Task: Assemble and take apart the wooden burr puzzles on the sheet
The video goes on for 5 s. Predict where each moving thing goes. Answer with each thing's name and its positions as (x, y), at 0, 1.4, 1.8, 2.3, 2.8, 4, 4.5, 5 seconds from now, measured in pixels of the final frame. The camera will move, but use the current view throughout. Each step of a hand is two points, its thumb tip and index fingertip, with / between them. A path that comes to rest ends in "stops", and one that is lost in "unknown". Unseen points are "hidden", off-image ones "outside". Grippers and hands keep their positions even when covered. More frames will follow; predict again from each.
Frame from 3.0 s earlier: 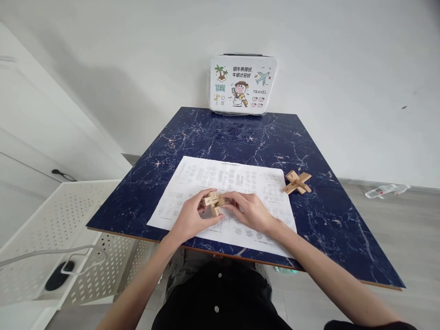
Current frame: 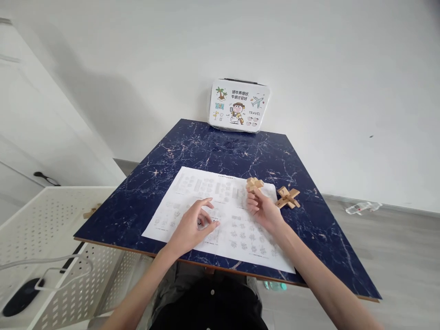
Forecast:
light wooden block burr puzzle: (254, 187) (269, 181) stops
flat-plate wooden cross puzzle: (287, 197) (287, 197) (287, 197) (287, 197) (293, 188) (227, 186) stops
left hand: (219, 222)/(215, 202) (216, 180)/(215, 178) (216, 179)/(214, 179) (215, 178)/(214, 179) (215, 178)/(213, 179) (228, 201)/(233, 174) stops
right hand: (253, 185)/(254, 192) (232, 198)/(233, 202) (250, 179)/(247, 189) (281, 179)/(276, 189) (287, 179)/(281, 191) (233, 192)/(233, 197) (235, 190)/(233, 192) (236, 190)/(232, 194)

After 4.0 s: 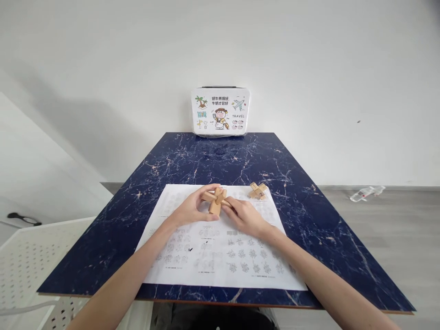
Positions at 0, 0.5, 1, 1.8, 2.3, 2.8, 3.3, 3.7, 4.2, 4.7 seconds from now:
right hand: (223, 208)/(224, 213) (226, 204)/(224, 206) (226, 204)/(223, 208) (230, 196)/(226, 197) (225, 198)/(227, 203) stops

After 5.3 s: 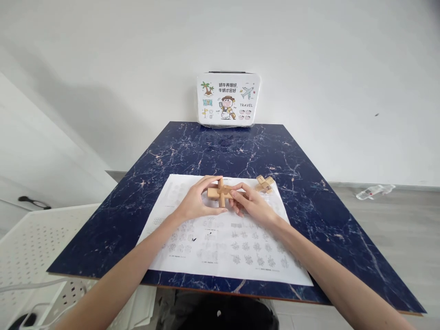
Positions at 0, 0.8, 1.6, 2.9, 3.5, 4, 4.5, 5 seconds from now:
left hand: (226, 211)/(225, 179) (225, 211)/(226, 181) (226, 214)/(228, 183) (178, 194)/(161, 176) (227, 216)/(227, 178) (226, 218)/(222, 178) (217, 189)/(214, 197) (219, 190)/(219, 199)

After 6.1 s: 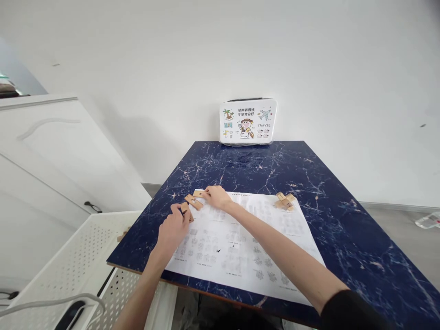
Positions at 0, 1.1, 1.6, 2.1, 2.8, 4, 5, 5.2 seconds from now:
light wooden block burr puzzle: (285, 201) (277, 198) (243, 204) (242, 202) (242, 201) (250, 208) (248, 202) (248, 203)
notched wooden plate: (181, 209) (190, 207) stops
left hand: (187, 213)/(181, 211) (234, 209)/(233, 204) (241, 199)/(249, 202) (245, 210)/(246, 189) (248, 210)/(243, 191) (257, 223)/(254, 198) (249, 209)/(251, 197) (249, 209)/(251, 196)
right hand: (203, 194)/(204, 196) (271, 201)/(270, 194) (246, 212)/(245, 197) (250, 209)/(248, 204) (251, 207)/(247, 202) (256, 197)/(262, 216) (255, 205)/(256, 210) (255, 205)/(256, 210)

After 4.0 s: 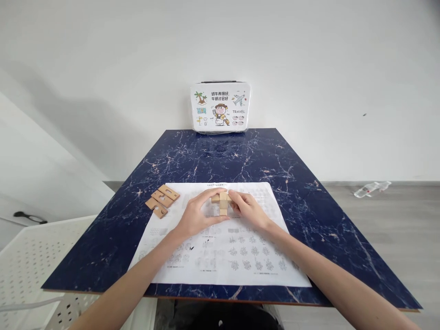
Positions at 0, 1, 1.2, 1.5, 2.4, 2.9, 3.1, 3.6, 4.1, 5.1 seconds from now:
light wooden block burr puzzle: (223, 203) (220, 197) (220, 197) (218, 194) (216, 204) (220, 199) (219, 199) (210, 202) (211, 208) (188, 213)
left hand: (230, 218)/(226, 191) (221, 203)/(224, 190) (221, 203)/(224, 190) (219, 198)/(223, 190) (218, 196)/(226, 199) (215, 192)/(224, 195) (213, 190)/(221, 193) (204, 183)/(212, 189) (203, 183)/(203, 184) (193, 228)/(190, 198)
right hand: (228, 190)/(236, 209) (228, 198)/(229, 204) (228, 199)/(229, 204) (222, 207)/(225, 191) (215, 220)/(213, 193) (225, 202)/(220, 198) (224, 204)/(219, 201) (222, 210)/(218, 209) (219, 213)/(219, 211) (199, 224)/(199, 214)

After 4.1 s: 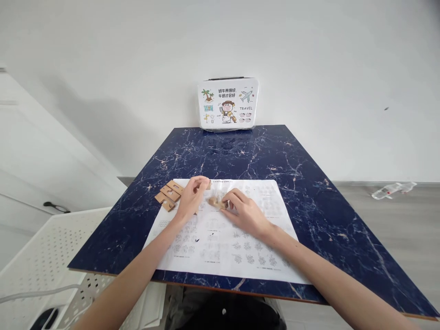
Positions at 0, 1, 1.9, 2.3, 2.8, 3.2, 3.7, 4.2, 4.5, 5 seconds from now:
light wooden block burr puzzle: (215, 203) (194, 207) (157, 214) stops
left hand: (208, 179)/(208, 180) (198, 221)/(196, 193) (170, 214)/(156, 208) (168, 209)/(149, 194) (224, 199)/(223, 196) (222, 199)/(222, 198) (220, 197)/(220, 197) (215, 194)/(215, 195) (215, 197)/(215, 197) (218, 195)/(215, 194)
right hand: (223, 208)/(223, 206) (204, 217)/(204, 208) (214, 214)/(208, 207) (216, 208)/(212, 204) (230, 184)/(232, 192) (227, 193)/(243, 198) stops

